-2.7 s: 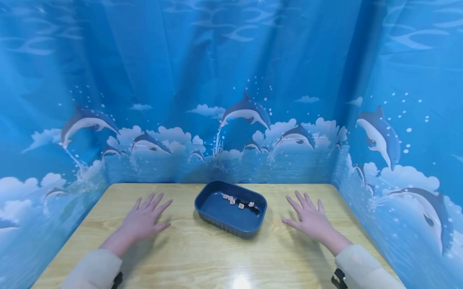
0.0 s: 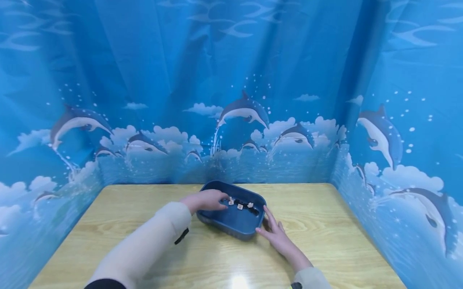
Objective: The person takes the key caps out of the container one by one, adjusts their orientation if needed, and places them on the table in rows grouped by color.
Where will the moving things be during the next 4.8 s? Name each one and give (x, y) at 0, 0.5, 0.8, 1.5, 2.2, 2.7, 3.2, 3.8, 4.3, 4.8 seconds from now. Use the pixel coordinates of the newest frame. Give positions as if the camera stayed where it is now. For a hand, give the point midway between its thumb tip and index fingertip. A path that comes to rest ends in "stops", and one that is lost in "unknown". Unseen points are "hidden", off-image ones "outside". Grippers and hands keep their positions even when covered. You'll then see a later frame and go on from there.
pink key cap: (240, 206) (240, 206) (241, 207) (239, 210) (237, 213) (237, 213) (225, 219) (208, 233) (208, 237) (210, 240)
left hand: (229, 206) (242, 211) (244, 212) (242, 216) (237, 217) (239, 217) (226, 221) (207, 236) (208, 240) (211, 243)

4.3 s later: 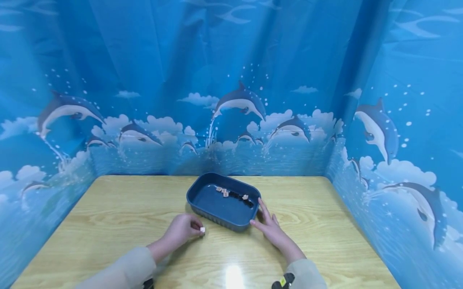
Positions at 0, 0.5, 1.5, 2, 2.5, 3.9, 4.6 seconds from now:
left hand: (202, 233) (205, 235) (205, 234) (205, 233) (202, 221) (223, 195) (230, 198)

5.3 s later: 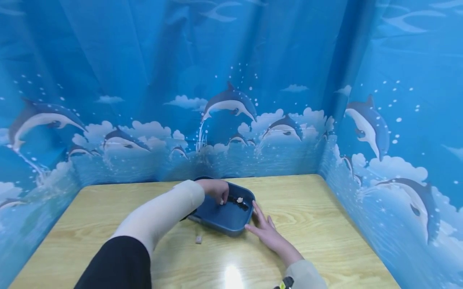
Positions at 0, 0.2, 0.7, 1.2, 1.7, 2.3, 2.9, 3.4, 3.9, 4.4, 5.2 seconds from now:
pink key cap: (221, 201) (222, 201) (224, 198) (218, 202) (205, 215) (189, 235) (190, 237) stops
left hand: (223, 204) (223, 203) (226, 200) (222, 207) (208, 218) (190, 237) (192, 240) (193, 241) (193, 241) (193, 240) (195, 237)

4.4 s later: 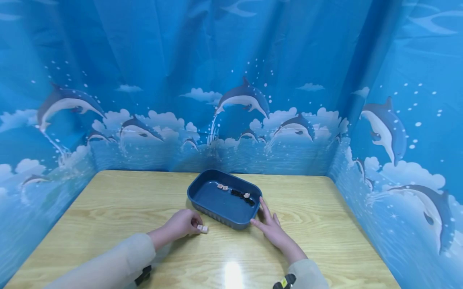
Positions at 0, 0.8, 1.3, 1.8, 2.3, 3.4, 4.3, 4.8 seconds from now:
pink key cap: (247, 195) (247, 195) (247, 195) (247, 195) (247, 195) hidden (243, 196) (238, 200)
left hand: (200, 230) (202, 227) (209, 210) (222, 200) (236, 199) (247, 202) (244, 199) (239, 203)

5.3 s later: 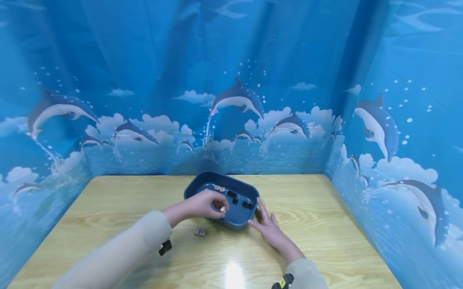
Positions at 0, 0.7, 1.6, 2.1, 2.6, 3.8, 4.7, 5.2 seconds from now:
pink key cap: (223, 210) (197, 220) (190, 227) stops
left hand: (226, 215) (199, 223) (190, 230) (190, 230) (191, 231) (199, 214) (217, 192) (222, 192)

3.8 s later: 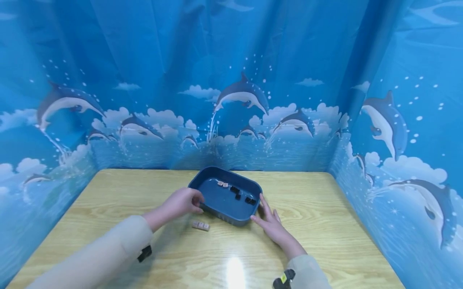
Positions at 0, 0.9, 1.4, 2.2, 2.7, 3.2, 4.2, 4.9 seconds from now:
pink key cap: (221, 183) (221, 183) hidden hidden hidden (221, 196) (210, 198) (194, 210)
left hand: (202, 209) (220, 188) (225, 188) (224, 196) (221, 201) (222, 197) (212, 200) (195, 213)

